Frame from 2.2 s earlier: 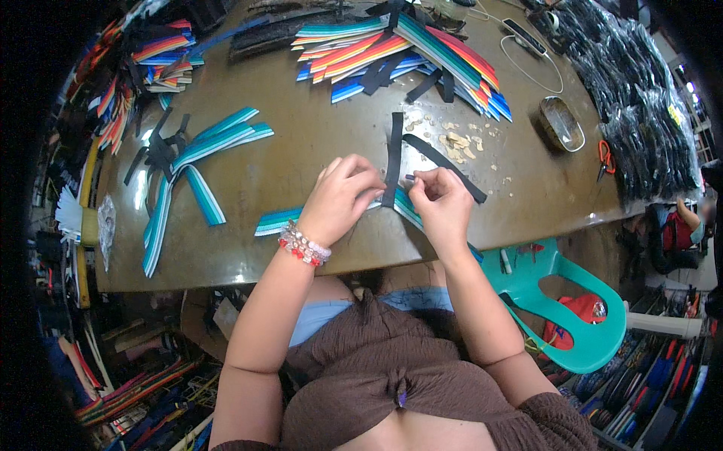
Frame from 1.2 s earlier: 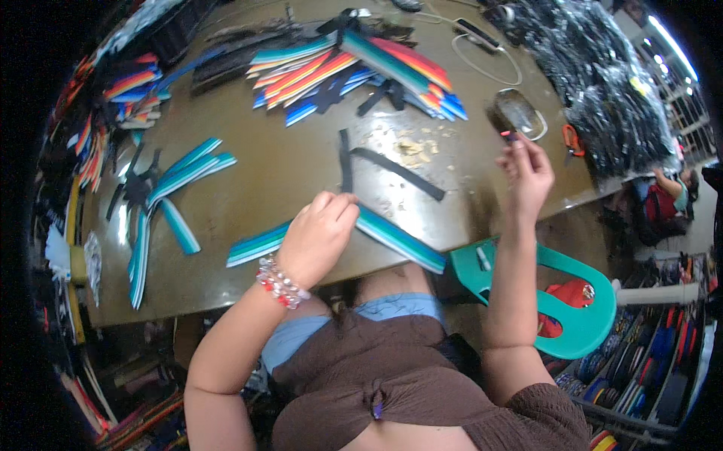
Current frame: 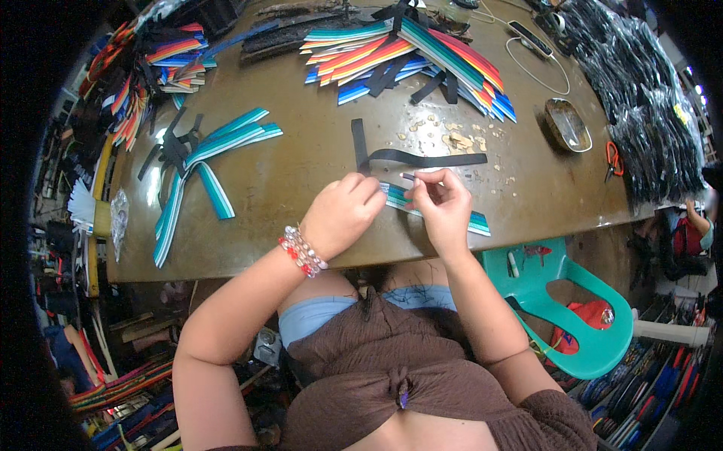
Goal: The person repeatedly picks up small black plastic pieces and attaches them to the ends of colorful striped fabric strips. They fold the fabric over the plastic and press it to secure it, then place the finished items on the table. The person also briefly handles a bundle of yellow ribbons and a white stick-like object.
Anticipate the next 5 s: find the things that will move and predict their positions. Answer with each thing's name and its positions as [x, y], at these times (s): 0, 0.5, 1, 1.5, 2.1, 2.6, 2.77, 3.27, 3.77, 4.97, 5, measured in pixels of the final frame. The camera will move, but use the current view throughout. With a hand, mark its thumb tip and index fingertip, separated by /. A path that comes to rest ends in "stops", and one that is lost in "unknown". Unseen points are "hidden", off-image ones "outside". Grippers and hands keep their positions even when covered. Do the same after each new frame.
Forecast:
small black stick with glowing tip: [409, 177] [377, 201] [399, 162] [377, 177] hidden hidden hidden [581, 157] hidden [401, 156] [402, 158]
teal striped strap with black webbing: [381, 191] [373, 191] [378, 189] [370, 187] [368, 189] [313, 86] [398, 15] [422, 25] stops
teal striped strap with black webbing: [184, 166] [184, 166] [184, 166] [184, 166] [184, 166] [184, 166] [186, 171] [303, 125] [376, 192] stops
left hand: [368, 207]/[370, 199] [364, 198]/[359, 193] [375, 179]/[371, 170] [366, 168]/[359, 168] [364, 207]/[348, 193] [206, 162]/[200, 153] [187, 181]/[180, 167] [301, 152]/[297, 133] [375, 189]/[362, 177] [362, 191]/[364, 177] [365, 198]/[368, 185]
right hand: [414, 182]/[414, 179] [387, 206]/[390, 199] [408, 164]/[408, 164] [385, 178]/[391, 177] [400, 201]/[396, 194] [348, 112]/[343, 112] [420, 37]/[418, 33] [578, 160]/[580, 160] [514, 140]/[513, 134] [405, 160]/[402, 160] [408, 160]/[404, 160]

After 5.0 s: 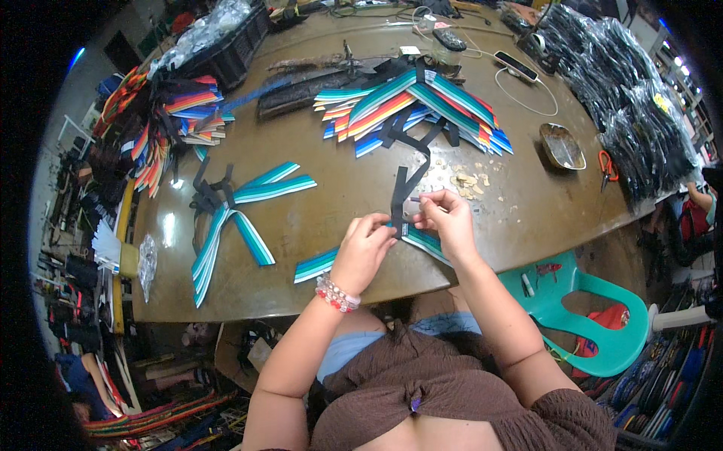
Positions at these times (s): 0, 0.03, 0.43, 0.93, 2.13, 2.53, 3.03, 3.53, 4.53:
small black stick with glowing tip: [416, 200] [417, 202] [499, 186] [604, 160] [379, 216] [407, 192] [386, 238] [462, 208] [567, 168]
teal striped strap with black webbing: [398, 230] [398, 230] [413, 234] [379, 223] [376, 231] [380, 230] [377, 230] [364, 201] [410, 79]
teal striped strap with black webbing: [228, 204] [228, 204] [228, 204] [228, 204] [228, 204] [228, 204] [228, 204] [228, 204] [402, 224]
left hand: [385, 234]/[386, 221] [388, 240]/[390, 228] [420, 246]/[428, 231] [351, 233]/[361, 234] [371, 211]/[367, 213] [385, 253]/[382, 243] [377, 238]/[374, 233] [337, 216]/[328, 211] [394, 245]/[391, 224]
right hand: [420, 203]/[417, 204] [423, 203]/[419, 203] [511, 192]/[506, 188] [601, 168]/[604, 164] [387, 220]/[387, 215] [414, 192]/[411, 192] [395, 240]/[394, 233] [391, 215]/[389, 208] [568, 169]/[570, 166]

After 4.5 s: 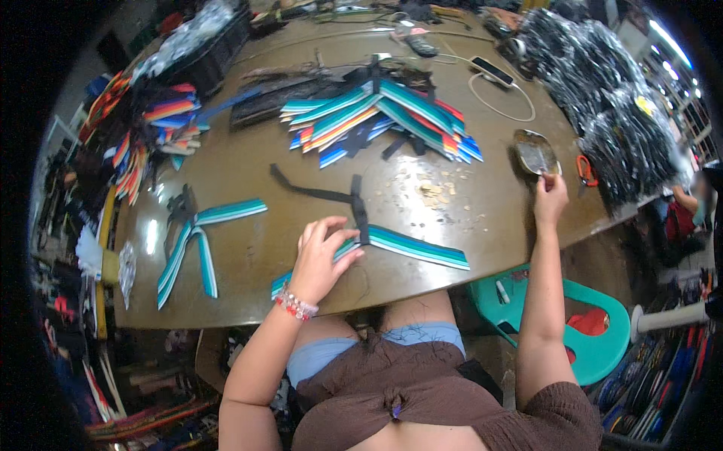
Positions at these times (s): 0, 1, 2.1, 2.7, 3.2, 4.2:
small black stick with glowing tip: [541, 174] [382, 218] [367, 242] [365, 241] [563, 168] [396, 176]
left hand: [357, 255]/[353, 234] [338, 211]/[338, 210] [357, 248]/[355, 240] [355, 248]/[353, 243] [372, 246]/[383, 231] [354, 227]/[345, 222]
right hand: [542, 175]/[544, 172] [386, 222]/[388, 217] [379, 242]/[378, 236] [376, 244]/[374, 238] [559, 172]/[558, 174] [397, 187]/[399, 183]

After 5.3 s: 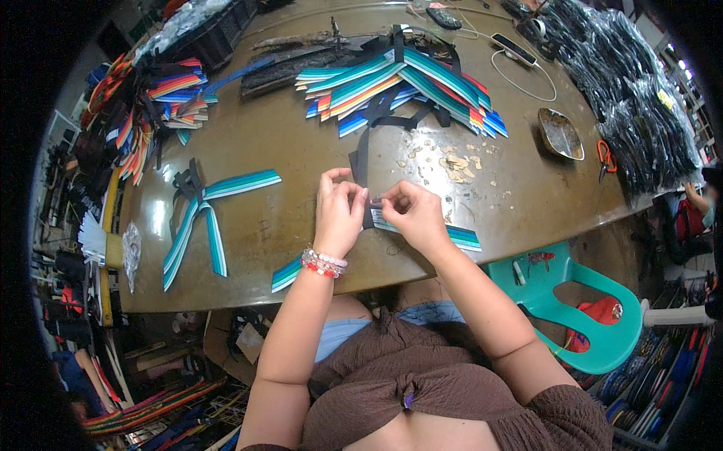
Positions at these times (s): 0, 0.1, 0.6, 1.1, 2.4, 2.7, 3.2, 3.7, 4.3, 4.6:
small black stick with glowing tip: [376, 201] [374, 203] [405, 175] [380, 220] hidden [581, 87] [567, 152] [388, 199] [427, 173] [382, 217]
teal striped strap with black webbing: [368, 216] [369, 217] [373, 215] [373, 214] [385, 43] [407, 54] stops
teal striped strap with black webbing: [200, 195] [200, 195] [200, 195] [200, 195] [200, 195] [202, 180] [380, 213] stops
teal striped strap with black webbing: [206, 205] [206, 205] [206, 205] [206, 205] [206, 205] [214, 196] [361, 197] [371, 215] stops
left hand: [362, 194]/[356, 196] [364, 193]/[357, 193] [373, 230]/[375, 219] [367, 219]/[365, 214] [196, 202]/[194, 183] [199, 196]/[193, 181] [372, 226]/[369, 215] [373, 205]/[365, 196] [374, 226]/[371, 214] [368, 220]/[364, 214]
right hand: [384, 204]/[388, 201] [383, 204]/[386, 202] [414, 176]/[412, 174] [388, 224]/[394, 220] [405, 61]/[403, 56] [586, 94]/[584, 89] [570, 155]/[571, 149] [395, 198]/[396, 194] [427, 176]/[423, 177] [395, 222]/[395, 216]

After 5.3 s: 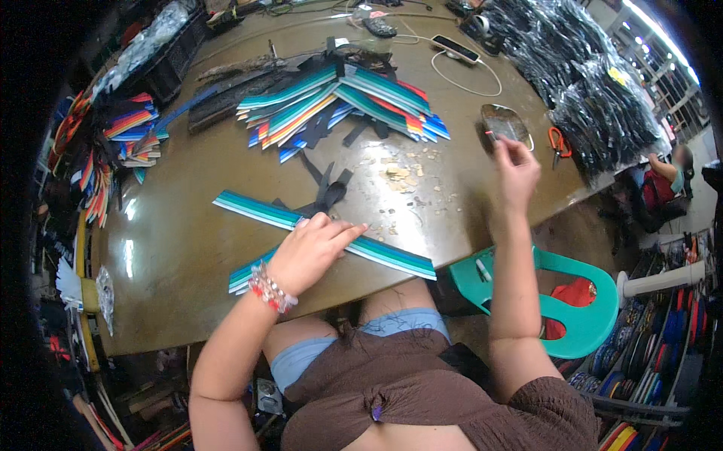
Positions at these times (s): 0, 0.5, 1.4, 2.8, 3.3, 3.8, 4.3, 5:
small black stick with glowing tip: [493, 136] [510, 133] [342, 207] [334, 214] [333, 235] [358, 199] [359, 261] [347, 79]
teal striped strap with black webbing: [328, 231] [324, 230] [322, 232] [322, 233] [324, 232] [319, 233] [316, 268] [315, 60]
teal striped strap with black webbing: [300, 245] [300, 245] [300, 245] [300, 245] [300, 245] [300, 245] [300, 245] [285, 259]
left hand: [340, 249]/[350, 233] [299, 239]/[304, 241] [320, 218]/[311, 217] [317, 227]/[308, 223] [319, 234]/[317, 231] [318, 241]/[300, 229] [298, 254]/[288, 239] [297, 267]/[296, 250]
right hand: [500, 140]/[499, 138] [515, 138]/[516, 133] [350, 209]/[351, 206] [342, 215]/[343, 212] [343, 237]/[348, 231] [361, 201]/[355, 197] [367, 257]/[361, 255] [354, 69]/[347, 69]

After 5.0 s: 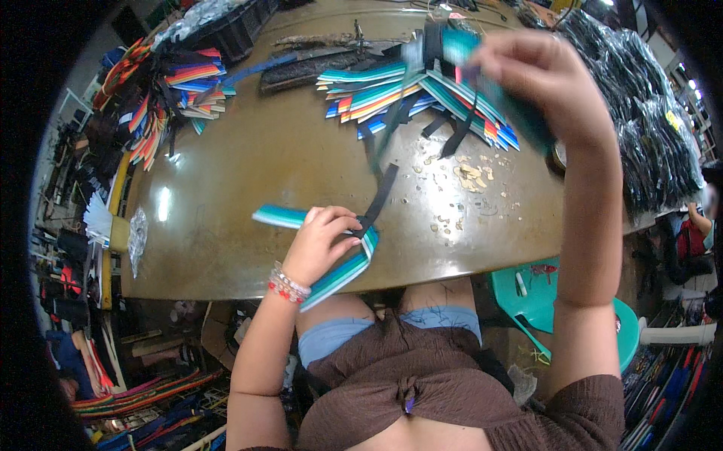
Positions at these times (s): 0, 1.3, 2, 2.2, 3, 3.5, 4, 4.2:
small black stick with glowing tip: [465, 73] [520, 160] [412, 213] [406, 215] [414, 225] [401, 228] [573, 171] [575, 173]
teal striped strap with black webbing: [364, 229] [402, 229] [400, 226] [400, 226] [401, 224] [399, 224] [431, 181] [419, 189]
left hand: [357, 243]/[359, 226] [402, 236]/[394, 209] [392, 204]/[385, 205] [388, 201]/[380, 202] [392, 234]/[391, 229] [386, 229]/[383, 223] [419, 197]/[422, 178] [374, 206]/[387, 205]
right hand: [477, 66]/[464, 64] [530, 184]/[528, 180] [416, 213]/[417, 210] [416, 220]/[417, 216] [419, 230]/[421, 225] [410, 234]/[412, 225] [576, 175]/[578, 177] [578, 176]/[580, 175]

